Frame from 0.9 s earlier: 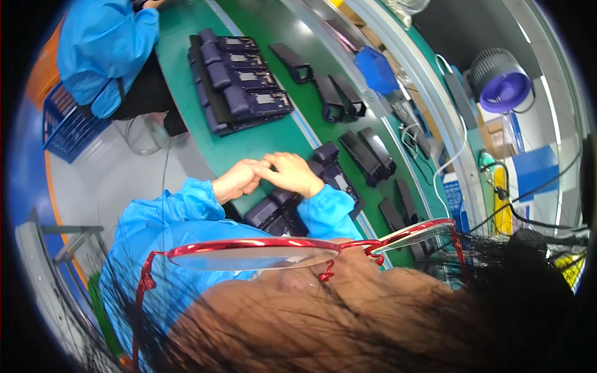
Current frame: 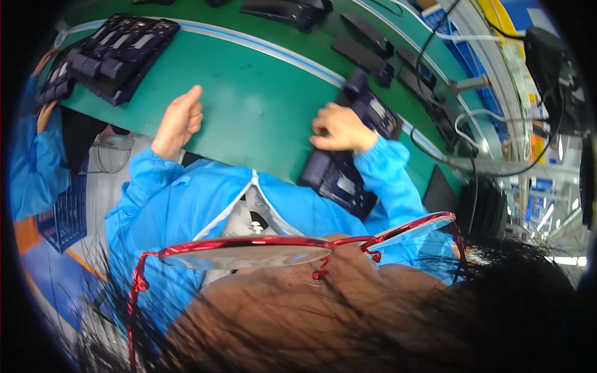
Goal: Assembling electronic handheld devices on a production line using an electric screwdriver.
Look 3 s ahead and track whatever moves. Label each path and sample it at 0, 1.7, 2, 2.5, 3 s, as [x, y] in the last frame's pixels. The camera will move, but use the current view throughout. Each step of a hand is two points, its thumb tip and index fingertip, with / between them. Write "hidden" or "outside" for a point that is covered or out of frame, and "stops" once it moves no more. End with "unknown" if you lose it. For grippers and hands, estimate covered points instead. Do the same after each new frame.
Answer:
stack of dark purple device housings: [124, 56] [136, 70] [194, 80] [209, 82] [219, 83]
left hand: [200, 85]/[195, 100] [124, 125]/[127, 130] [171, 125]/[180, 133] [179, 132]/[187, 140] [183, 134]/[187, 142]
right hand: [322, 143]/[331, 136] [172, 78]/[189, 82] [249, 116]/[267, 121] [266, 90]/[282, 93] [274, 90]/[275, 96]

